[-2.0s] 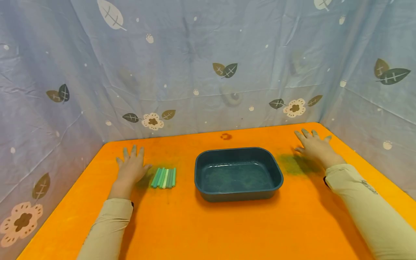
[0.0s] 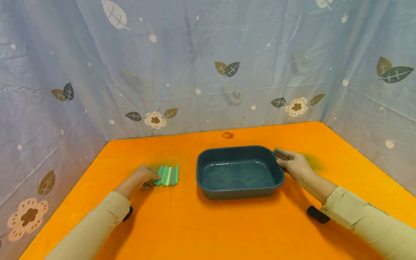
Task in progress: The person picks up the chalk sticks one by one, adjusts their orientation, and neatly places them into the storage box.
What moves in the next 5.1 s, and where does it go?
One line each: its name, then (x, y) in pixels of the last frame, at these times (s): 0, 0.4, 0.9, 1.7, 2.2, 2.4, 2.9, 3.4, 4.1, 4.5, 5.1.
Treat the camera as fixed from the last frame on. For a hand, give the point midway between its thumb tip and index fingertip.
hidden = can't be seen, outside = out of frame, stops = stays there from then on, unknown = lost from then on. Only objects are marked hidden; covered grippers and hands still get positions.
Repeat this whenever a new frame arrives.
green chalk stick: (159, 176) (159, 175) (156, 173) (170, 162) (185, 159) (189, 157) (202, 157) (216, 154) (235, 154) (245, 154) (257, 161)
left hand: (158, 178) (158, 177) (157, 173) (170, 164) (184, 158) (189, 157) (202, 158) (217, 154) (238, 156) (248, 158) (260, 164)

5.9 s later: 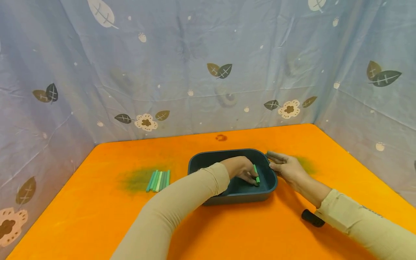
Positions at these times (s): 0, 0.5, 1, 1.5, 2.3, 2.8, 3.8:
left hand: (261, 178) (260, 173) (248, 156) (231, 152) (206, 158) (188, 162) (156, 164)

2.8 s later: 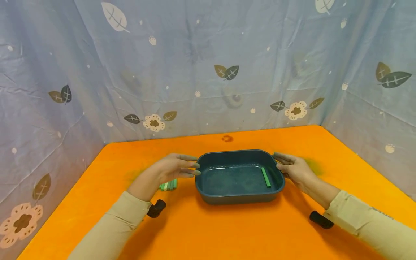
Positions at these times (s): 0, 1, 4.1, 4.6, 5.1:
teal-green chalk stick: (161, 179) (161, 179) (158, 174) (170, 170) (183, 168)
left hand: (196, 161) (165, 163) (160, 171) (170, 167) (184, 166)

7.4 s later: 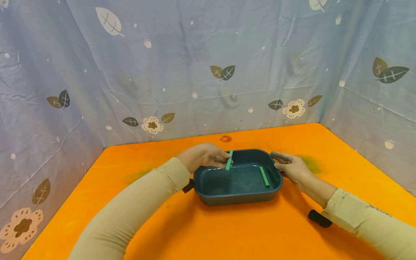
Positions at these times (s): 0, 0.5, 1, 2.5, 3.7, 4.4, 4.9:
teal-green chalk stick: (229, 160) (241, 159) (251, 170) (260, 177) stops
left hand: (233, 158) (245, 158) (255, 168) (257, 164) (217, 155) (200, 162) (187, 165)

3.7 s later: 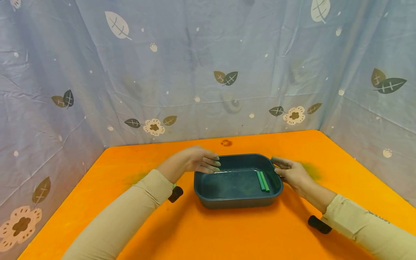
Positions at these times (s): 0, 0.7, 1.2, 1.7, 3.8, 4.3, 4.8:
left hand: (219, 158) (202, 165) (189, 167) (179, 168) unknown

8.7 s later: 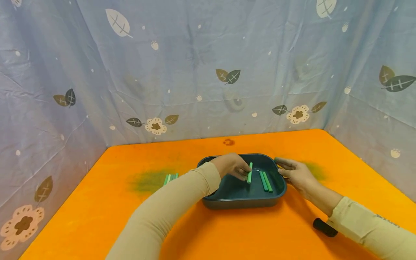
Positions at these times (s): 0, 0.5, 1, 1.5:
light green chalk stick: (250, 173) (256, 179) (260, 181) (260, 181)
left hand: (253, 172) (259, 178) (260, 179) (255, 167)

